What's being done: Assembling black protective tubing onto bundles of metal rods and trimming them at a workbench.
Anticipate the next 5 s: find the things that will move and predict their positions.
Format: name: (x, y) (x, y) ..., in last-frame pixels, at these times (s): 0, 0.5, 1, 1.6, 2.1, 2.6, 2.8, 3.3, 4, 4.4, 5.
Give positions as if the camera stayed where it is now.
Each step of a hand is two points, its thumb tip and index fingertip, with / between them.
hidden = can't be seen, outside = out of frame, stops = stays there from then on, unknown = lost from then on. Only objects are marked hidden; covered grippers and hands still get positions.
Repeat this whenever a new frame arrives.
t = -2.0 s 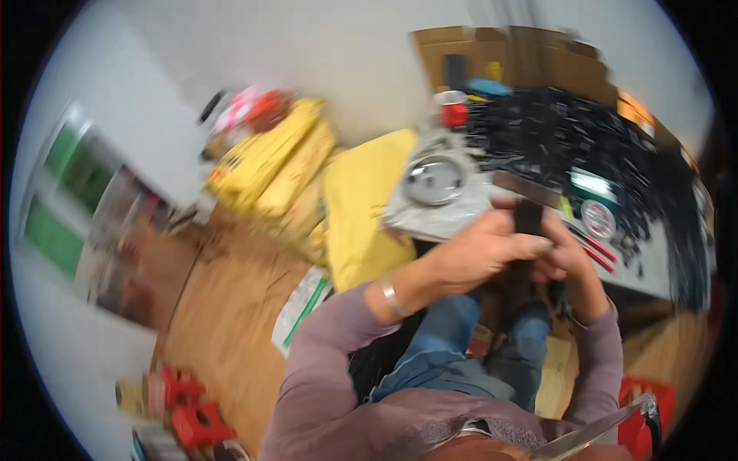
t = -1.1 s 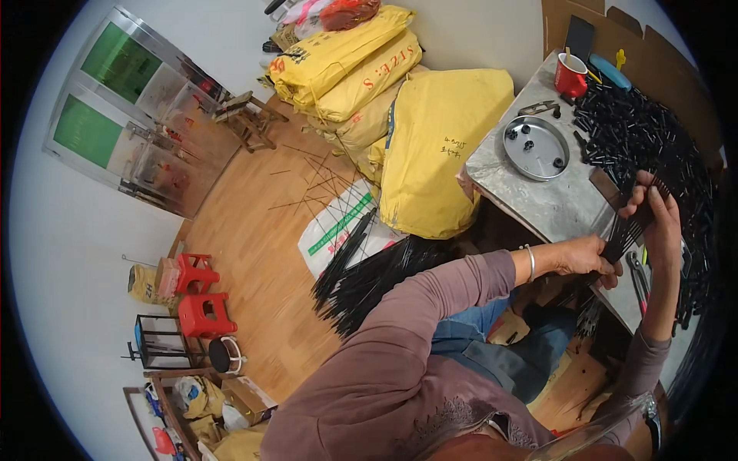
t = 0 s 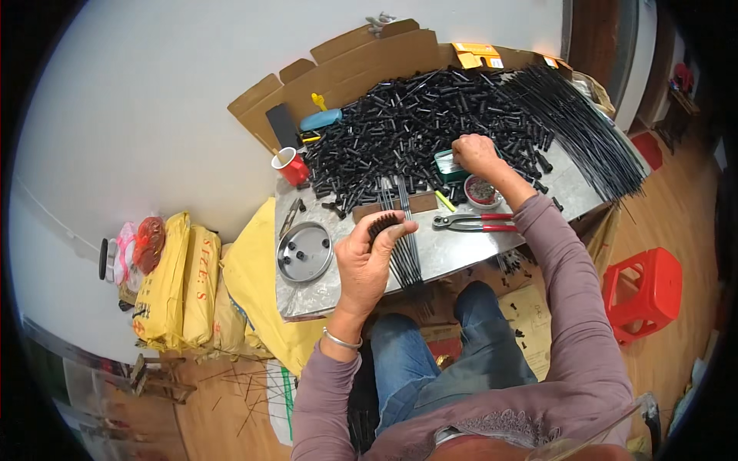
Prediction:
bundle of black metal rods: (400, 248) (402, 251) (400, 251) (403, 252) (404, 254) (404, 257) (406, 260) (403, 261) (399, 266) (392, 267) (391, 266)
thin silver wire: hidden (446, 131) (432, 137) (401, 209) (398, 210) (403, 210) (404, 213) (393, 218) (382, 221) hidden hidden
left hand: (395, 226)/(399, 216) (397, 222)/(401, 214) (393, 221)/(397, 213) (396, 220)/(400, 212) (397, 220)/(401, 214) (401, 223)/(405, 215) (405, 225)/(410, 216) (396, 232)/(395, 213) (399, 240)/(396, 218) (392, 244)/(384, 213) (409, 258)/(407, 240)
right hand: (457, 158)/(457, 154) (446, 129)/(447, 130) (438, 135)/(438, 132) (408, 206)/(411, 200) (409, 208)/(412, 201) (413, 202)/(423, 196) (414, 210)/(420, 204) (400, 230)/(407, 208) (387, 228)/(396, 212) (378, 229)/(390, 212) (360, 235)/(372, 217)

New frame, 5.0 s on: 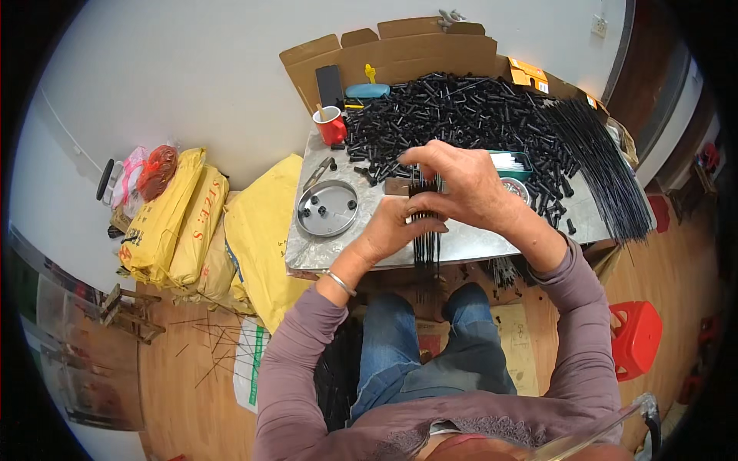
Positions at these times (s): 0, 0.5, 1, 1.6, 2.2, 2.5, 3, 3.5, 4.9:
bundle of black metal rods: (426, 233) (433, 228) stops
thin silver wire: hidden hidden (435, 191) (449, 251) (463, 254) (469, 256) (469, 258) (462, 264) (467, 267)
thin silver wire: hidden hidden hidden (506, 161) (439, 177) (440, 177) (461, 163) (491, 163) (436, 177)
left hand: (439, 232)/(443, 215) (444, 270)/(447, 228) (449, 273)/(438, 218) (449, 287)/(445, 232) unknown
right hand: (409, 194)/(426, 180) (446, 131)/(438, 129) (426, 186)/(428, 183) (513, 156)/(515, 155) (468, 179)/(467, 176) (469, 180)/(467, 176) (479, 169)/(479, 165) (489, 169)/(491, 164) (466, 181)/(460, 177)

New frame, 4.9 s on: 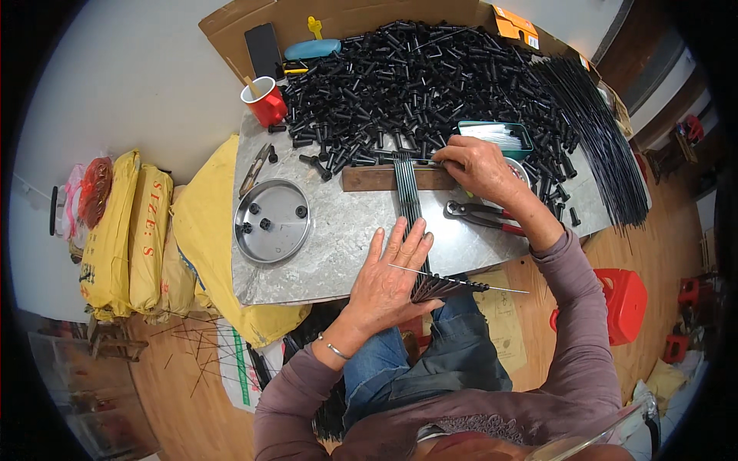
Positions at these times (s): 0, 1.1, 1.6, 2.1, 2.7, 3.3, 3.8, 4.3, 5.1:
thin silver wire: (458, 280) (461, 263) (455, 259) (442, 280) (446, 281) hidden hidden hidden (460, 281)
thin silver wire: hidden hidden hidden (477, 134) (408, 155) (408, 166) stops
right hand: (451, 163)/(442, 158) (428, 157)/(424, 151) (423, 155)/(424, 153) (487, 135)/(488, 133) (453, 154)/(448, 150) (455, 162)/(448, 161) (457, 163)/(449, 160) (454, 162)/(447, 158) (450, 159)/(442, 156)

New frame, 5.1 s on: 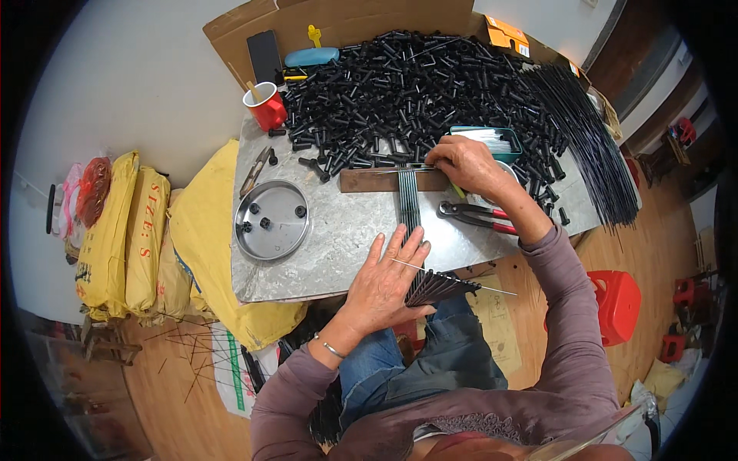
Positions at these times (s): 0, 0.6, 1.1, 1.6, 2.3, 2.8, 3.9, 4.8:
bundle of black metal rods: (414, 239) (413, 238) (413, 239) (413, 240) (413, 241) (412, 239) (404, 387) (378, 303)
right hand: (442, 162)/(435, 159) (436, 159)/(431, 157) (436, 159)/(432, 158) (433, 161)/(431, 160) (426, 163)/(424, 160) (421, 180)/(405, 172) (421, 390)/(419, 382) (395, 374)/(398, 364)

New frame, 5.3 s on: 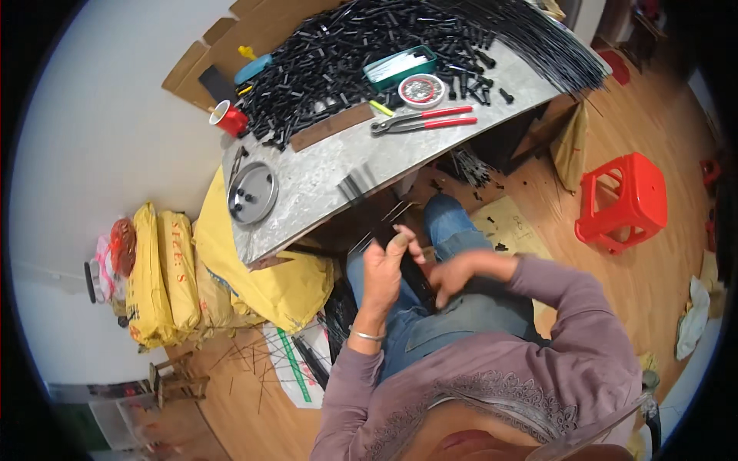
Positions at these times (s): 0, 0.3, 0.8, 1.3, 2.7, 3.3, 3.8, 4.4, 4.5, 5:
bundle of black metal rods: (390, 239) (415, 237) (428, 273) (427, 273) (437, 232) (443, 236) (441, 238) (433, 245) (432, 248) (422, 248)
thin silver wire: hidden hidden (391, 217) (398, 216) hidden (421, 210) (418, 207) (407, 212) (406, 215) (401, 201)
thin silver wire: hidden hidden (396, 221) (402, 221) hidden (425, 215) (425, 209) (414, 215) (413, 218) (408, 205)
black plastic tube: hidden hidden hidden hidden hidden hidden hidden (328, 106) (330, 103) (341, 191)
left hand: (403, 234)/(411, 237) (403, 224)/(431, 234) (407, 224)/(409, 210) (407, 230)/(410, 219) (350, 30)/(349, 29) (365, 19)/(356, 19) (296, 73)/(294, 83) (344, 110)/(327, 115) (345, 108)/(333, 112) (357, 173)/(362, 172)
right hand: (438, 305)/(435, 298) (409, 148)/(366, 156) (412, 199)/(410, 189) (429, 218)/(425, 219) (417, 222)/(401, 232) (419, 219)/(403, 232) (419, 223)/(406, 237) (409, 232)/(398, 244) (407, 236)/(395, 247) (404, 223)/(392, 227)

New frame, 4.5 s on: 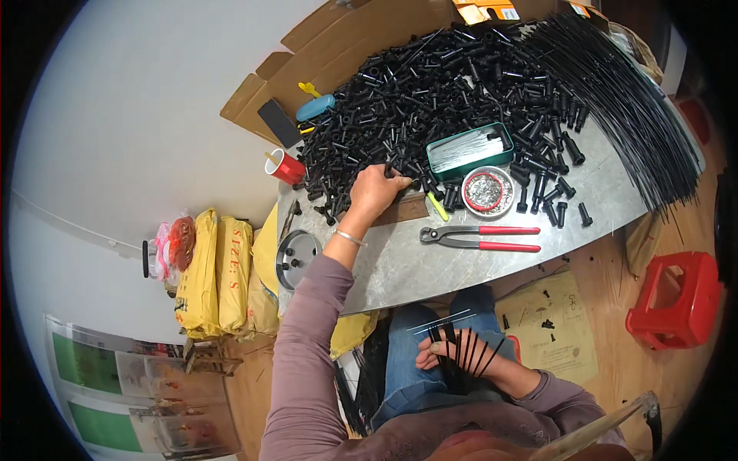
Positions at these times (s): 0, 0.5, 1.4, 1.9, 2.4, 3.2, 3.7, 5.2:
bundle of black metal rods: (452, 360) (441, 360) (423, 387) (425, 382) (423, 382) (422, 382) hidden (423, 382)
thin silver wire: (439, 320) (436, 310) (417, 334) (425, 329) (422, 329) (421, 329) hidden (421, 328)
thin silver wire: (445, 325) (441, 316) (422, 341) (424, 336) (418, 337) (418, 336) hidden (420, 335)
black plastic tube: (390, 173) (376, 294) (372, 334) (373, 337) (371, 335) (370, 335) (366, 336) (360, 337)
left hand: (405, 182)/(392, 182) (394, 285)/(402, 277) (384, 321)/(387, 307) (387, 328)/(389, 316) (389, 326)/(390, 316) (385, 324)/(387, 315) (383, 327)/(388, 317) (372, 326)/(387, 315)
right hand: (431, 344)/(420, 347) (431, 335)/(422, 329) (408, 361)/(405, 357) (413, 357)/(410, 351) stops

